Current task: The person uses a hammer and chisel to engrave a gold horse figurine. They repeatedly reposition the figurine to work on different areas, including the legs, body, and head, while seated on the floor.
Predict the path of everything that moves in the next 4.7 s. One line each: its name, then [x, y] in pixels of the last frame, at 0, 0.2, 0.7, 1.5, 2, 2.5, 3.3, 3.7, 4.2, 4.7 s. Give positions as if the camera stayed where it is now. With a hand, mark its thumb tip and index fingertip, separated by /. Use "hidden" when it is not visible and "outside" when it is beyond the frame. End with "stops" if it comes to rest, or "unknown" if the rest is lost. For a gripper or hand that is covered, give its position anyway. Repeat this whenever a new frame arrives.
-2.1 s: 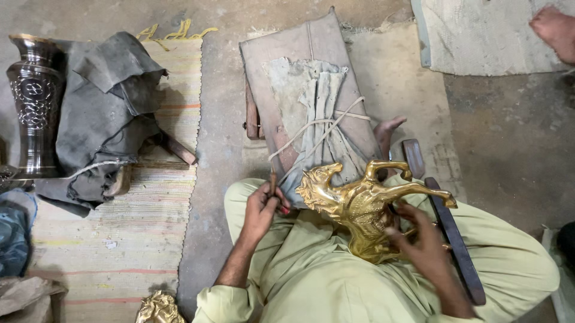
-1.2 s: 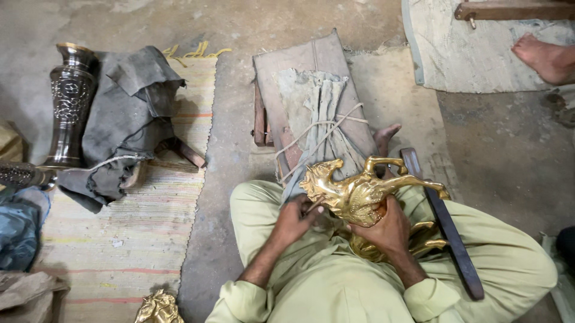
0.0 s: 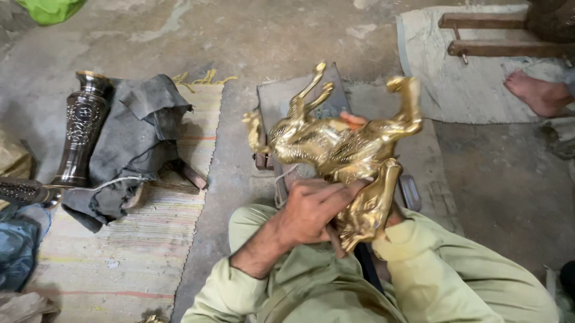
gold horse figurine: [331, 148] [322, 158] [329, 161] [334, 161] [328, 150] [334, 146] stops
small chisel: [335, 240] [340, 229] [361, 228] [252, 157] [249, 154] [299, 180] [337, 174] [351, 167] [394, 156] [393, 159]
long dark wooden hammer bar: [367, 265] [367, 265] [367, 265] [367, 265] [367, 265] [373, 248] [470, 270] [574, 293] [500, 236] [464, 175]
left hand: [349, 256]/[359, 185] [353, 238]/[353, 177] [361, 209]/[375, 191] [269, 155]/[266, 152] [259, 154]/[253, 161] [297, 182]/[300, 176] [345, 187]/[343, 170] [360, 190]/[359, 173] [402, 171]/[400, 156] [400, 171]/[393, 162]
right hand: [332, 176]/[337, 137] [346, 163]/[346, 141] [414, 190]/[401, 187] [393, 190]/[385, 189] [403, 192]/[395, 186] [367, 246]/[375, 225] [477, 261]/[463, 252] [543, 309]/[537, 281] [487, 247]/[478, 223] [456, 181]/[463, 163]

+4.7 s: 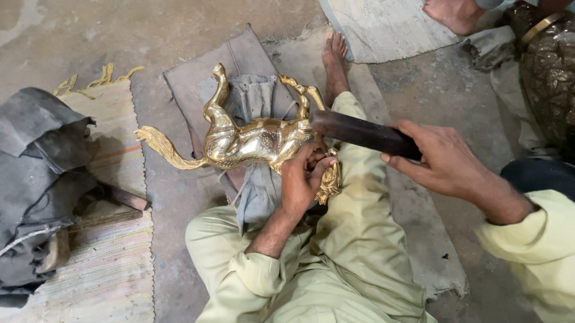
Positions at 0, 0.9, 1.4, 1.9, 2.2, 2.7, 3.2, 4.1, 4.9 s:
small chisel: [322, 148] [327, 154] [328, 153] [333, 152] [337, 155] [336, 157] [332, 161] [337, 160] [342, 165]
long dark wooden hammer bar: [395, 143] [413, 113] [410, 112] [419, 121] [427, 131] [429, 157] [468, 173] [426, 129] [431, 142]
left hand: [332, 159]/[322, 151] [332, 167]/[327, 154] [336, 170]/[328, 158] [335, 170]/[332, 156] [336, 172]/[334, 155] [339, 177]/[333, 161] [338, 182]/[332, 162] [341, 184]/[336, 163] [339, 181]/[341, 166]
right hand: [387, 159]/[390, 136] [411, 126]/[389, 101] [416, 128]/[404, 105] [419, 133]/[405, 112] [429, 141]/[414, 117] [415, 170]/[423, 146] [446, 183]/[461, 150] [423, 137]/[410, 101] [431, 157]/[414, 129]

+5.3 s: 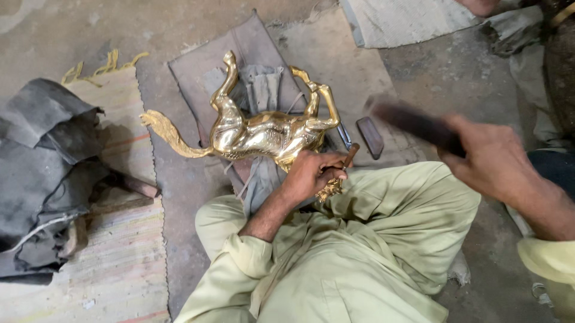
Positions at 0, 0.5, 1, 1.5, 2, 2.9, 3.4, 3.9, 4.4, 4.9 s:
small chisel: [349, 157] [366, 153] [367, 157] [365, 153] [359, 157] [354, 168] [347, 167] [342, 169] [342, 172] [335, 149]
long dark wooden hammer bar: [445, 136] [440, 179] [461, 169] [461, 166] [456, 163] [448, 163] [452, 152] [437, 149] [444, 139] [432, 140]
left hand: [346, 177]/[348, 162] [358, 169]/[357, 155] [355, 169]/[364, 155] [354, 168]/[359, 153] [351, 170]/[357, 156] [333, 177]/[354, 160] [338, 179]/[349, 162] [329, 175]/[341, 164] [334, 178]/[333, 168] [337, 156]/[336, 140]
right hand: [445, 160]/[435, 137] [424, 193]/[432, 169] [452, 180]/[458, 149] [456, 178]/[456, 154] [450, 172]/[453, 148] [446, 170]/[444, 152] [441, 160]/[447, 140] [430, 155]/[421, 135] [428, 139]/[407, 125] [419, 162]/[429, 144]

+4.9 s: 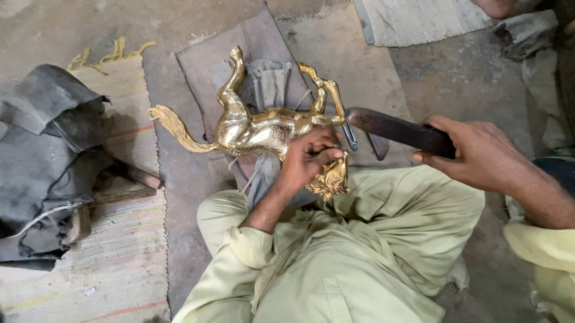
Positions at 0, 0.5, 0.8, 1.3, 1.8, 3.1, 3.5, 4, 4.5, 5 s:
small chisel: [336, 146] [339, 146] [345, 144] [351, 148] [352, 155] [324, 148] stops
long dark wooden hammer bar: [434, 141] [444, 116] [449, 123] [453, 136] [460, 143] [407, 88] [418, 95] [422, 96] [415, 96] [413, 101]
left hand: [338, 153]/[337, 138] [342, 158]/[344, 146] [345, 161]/[349, 149] [346, 167]/[350, 155] [342, 172]/[351, 156] [335, 157]/[324, 148] [333, 159]/[324, 149] [332, 156]/[325, 149] [330, 159]/[326, 147] [324, 164]/[325, 149]
right hand: [420, 162]/[431, 144] [434, 127]/[417, 103] [449, 136]/[432, 110] [451, 149]/[452, 129] [447, 151]/[450, 129] [408, 101]/[386, 77] [414, 113]/[393, 89] [415, 107]/[400, 90] [413, 112]/[403, 89] [412, 118]/[400, 93]

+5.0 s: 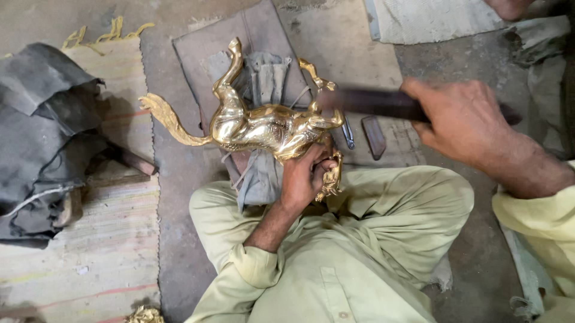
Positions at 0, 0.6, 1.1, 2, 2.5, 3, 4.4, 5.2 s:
small chisel: [327, 147] [327, 155] [325, 154] [339, 150] [353, 160] stops
long dark wooden hammer bar: [420, 107] [415, 114] [407, 112] [426, 152] [448, 161] [468, 164] [472, 159] [480, 150]
left hand: [325, 164]/[326, 149] [326, 168]/[329, 153] [329, 169]/[327, 152] [341, 164]/[345, 147] [346, 169]/[353, 155] stops
right hand: [418, 124]/[407, 98] [412, 122]/[402, 105] [408, 128]/[405, 103] [404, 169]/[412, 154] [454, 172]/[444, 147] [456, 168]/[461, 143] [459, 166]/[473, 148] [452, 164]/[476, 149]

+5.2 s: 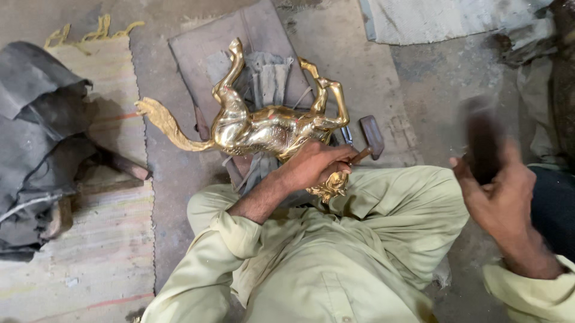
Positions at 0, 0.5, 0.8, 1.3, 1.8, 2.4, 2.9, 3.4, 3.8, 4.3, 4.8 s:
small chisel: [359, 157] [334, 151] [350, 149] [348, 147] [349, 146] [322, 131] [344, 145] [350, 149] [350, 149] [288, 138] [149, 146]
long dark wooden hammer bar: [485, 153] [449, 177] [446, 157] [467, 117] [463, 119] [462, 135] [443, 160] [469, 141] [460, 141] [455, 151] [362, 236]
left hand: [349, 172]/[354, 157] [340, 159]/[337, 147] [347, 160]/[352, 147] [348, 160]/[348, 147] [341, 156]/[351, 144] [326, 138]/[320, 129] [339, 151]/[343, 146] [335, 156]/[348, 148] [348, 157]/[351, 147] [304, 145]/[297, 144] [166, 142]/[166, 142]
right hand: [458, 165]/[481, 151] [442, 188]/[434, 162] [440, 168]/[439, 146] [450, 122]/[433, 102] [453, 125]/[439, 104] [452, 146]/[444, 120] [424, 173]/[432, 148] [454, 142]/[445, 118] [446, 140]/[441, 118] [444, 168]/[454, 145] [383, 196]/[381, 181]

